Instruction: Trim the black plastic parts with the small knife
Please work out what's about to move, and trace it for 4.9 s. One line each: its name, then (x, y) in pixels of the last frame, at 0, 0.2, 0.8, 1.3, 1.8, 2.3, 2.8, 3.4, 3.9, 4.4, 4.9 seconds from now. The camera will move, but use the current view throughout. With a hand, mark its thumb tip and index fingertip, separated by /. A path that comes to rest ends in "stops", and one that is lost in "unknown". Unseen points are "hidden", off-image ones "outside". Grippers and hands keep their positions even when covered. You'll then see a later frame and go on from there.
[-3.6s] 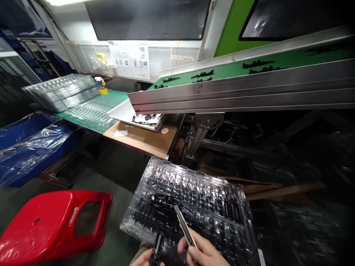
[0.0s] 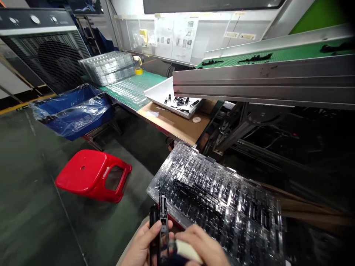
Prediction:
small knife with cream handle: hidden hidden hidden (206, 246) (166, 258) (215, 203) (206, 192) (196, 223) (193, 236) (189, 252) (179, 244)
bunch of black plastic parts: (159, 231) (157, 235) (158, 240) (157, 237) (154, 229) (153, 229) (152, 224) (154, 228) (154, 237) (154, 238) (151, 231)
long black plastic part: hidden hidden hidden hidden hidden (202, 195) (199, 200) (164, 223) (166, 233) (165, 234) (160, 225)
left hand: (165, 221)/(166, 222) (160, 222)/(164, 226) (158, 232)/(163, 231) (160, 225)/(160, 224) (162, 221)/(159, 219) (160, 223)/(159, 217) (167, 224)/(164, 218) (160, 222)/(160, 219) (163, 233)/(167, 228) (162, 230)/(167, 227) (163, 226)/(161, 214)

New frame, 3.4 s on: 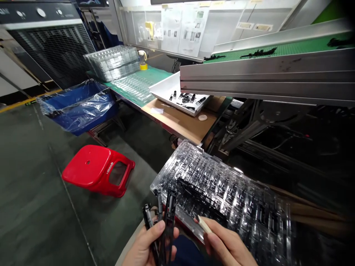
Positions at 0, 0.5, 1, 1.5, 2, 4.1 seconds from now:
small knife with cream handle: (204, 225) (201, 240) (197, 256) (186, 247) (186, 222) (198, 255)
bunch of black plastic parts: (160, 228) (161, 237) (160, 238) (157, 231) (147, 222) (162, 236)
long black plastic part: (170, 223) (172, 234) (171, 236) (166, 226) (155, 215) hidden
left hand: (165, 222)/(166, 219) (170, 234)/(173, 229) (168, 231)/(173, 228) (169, 227)/(167, 214) (158, 216)/(157, 205) (169, 235)/(176, 234)

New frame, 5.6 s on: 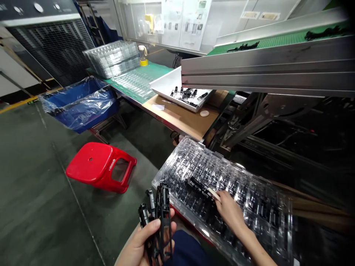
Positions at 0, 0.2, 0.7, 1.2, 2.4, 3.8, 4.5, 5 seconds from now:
small knife with cream handle: (214, 194) (221, 196) (188, 219) (203, 241) (200, 240) (214, 255) (219, 203) (221, 203)
bunch of black plastic parts: (156, 222) (158, 222) (159, 215) (162, 231) (162, 233) (166, 218) (160, 217) (165, 218)
long black plastic part: (202, 188) (203, 185) (178, 207) (177, 225) (176, 226) (178, 214) hidden hidden
left hand: (163, 221)/(168, 211) (164, 222)/(169, 212) (181, 222)/(172, 208) (171, 229)/(177, 227) (175, 234)/(178, 233) (177, 218)/(181, 212) (171, 217)/(173, 210) (174, 216)/(178, 213)
right hand: (217, 197)/(215, 197) (217, 196)/(215, 195) (175, 224)/(172, 222) (213, 254)/(200, 227) (188, 241)/(181, 230) (202, 244)/(190, 222) (217, 204)/(215, 201) (212, 203)/(208, 194)

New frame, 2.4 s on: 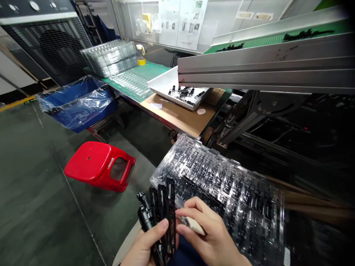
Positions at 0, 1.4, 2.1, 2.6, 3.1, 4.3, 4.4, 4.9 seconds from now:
small knife with cream handle: (194, 225) (205, 236) (214, 196) (216, 195) (189, 229) (205, 235) (204, 235) (201, 226)
bunch of black plastic parts: (158, 221) (162, 208) (157, 208) (161, 209) (168, 218) stops
long black plastic part: (171, 214) (174, 204) hidden hidden hidden hidden hidden hidden
long black plastic part: hidden hidden (199, 187) (200, 186) (178, 213) stops
left hand: (171, 221)/(173, 220) (173, 208)/(176, 203) (167, 208)/(169, 202) (170, 206)/(174, 204) (177, 215)/(176, 217) (173, 220)/(181, 216) stops
right hand: (182, 226)/(176, 217) (195, 228)/(184, 209) (213, 197)/(211, 195) (207, 195)/(204, 187) (194, 217)/(179, 211) (215, 239)/(210, 233) (214, 239)/(210, 234) (210, 232)/(208, 228)

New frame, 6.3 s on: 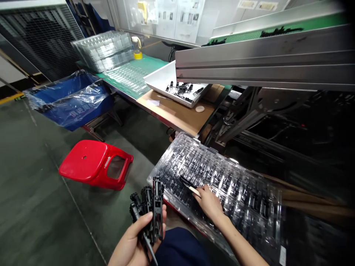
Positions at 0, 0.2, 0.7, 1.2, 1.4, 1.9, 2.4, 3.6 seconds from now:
small knife with cream handle: (194, 191) (192, 189) (189, 206) (183, 216) (188, 214) (196, 236) (197, 231) (190, 237)
bunch of black plastic parts: (148, 214) (149, 212) (154, 201) (156, 201) (157, 208) (162, 221) (162, 222) (154, 213)
long black plastic part: (189, 185) (189, 183) (175, 201) (173, 202) (169, 204) (175, 214) (175, 216) (164, 203)
left hand: (156, 215)/(158, 207) (155, 215)/(159, 207) (170, 209)/(165, 200) (173, 212)/(160, 198) (168, 212)/(169, 208) (168, 222)/(169, 217) (171, 221)/(175, 222) (161, 210)/(166, 206)
right hand: (197, 192)/(196, 193) (197, 191)/(196, 194) (180, 207)/(175, 222) (175, 213)/(179, 231) (189, 219)/(181, 218) (208, 244)/(202, 237) (207, 237)/(201, 228) (185, 232)/(186, 243)

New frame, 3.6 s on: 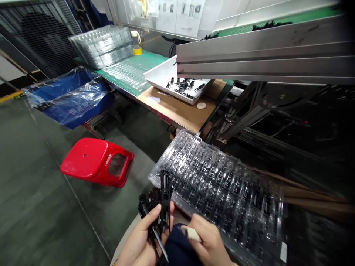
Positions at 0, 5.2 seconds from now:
small knife with cream handle: (192, 234) (209, 175)
right hand: (187, 230)/(189, 240) (217, 175)/(211, 168)

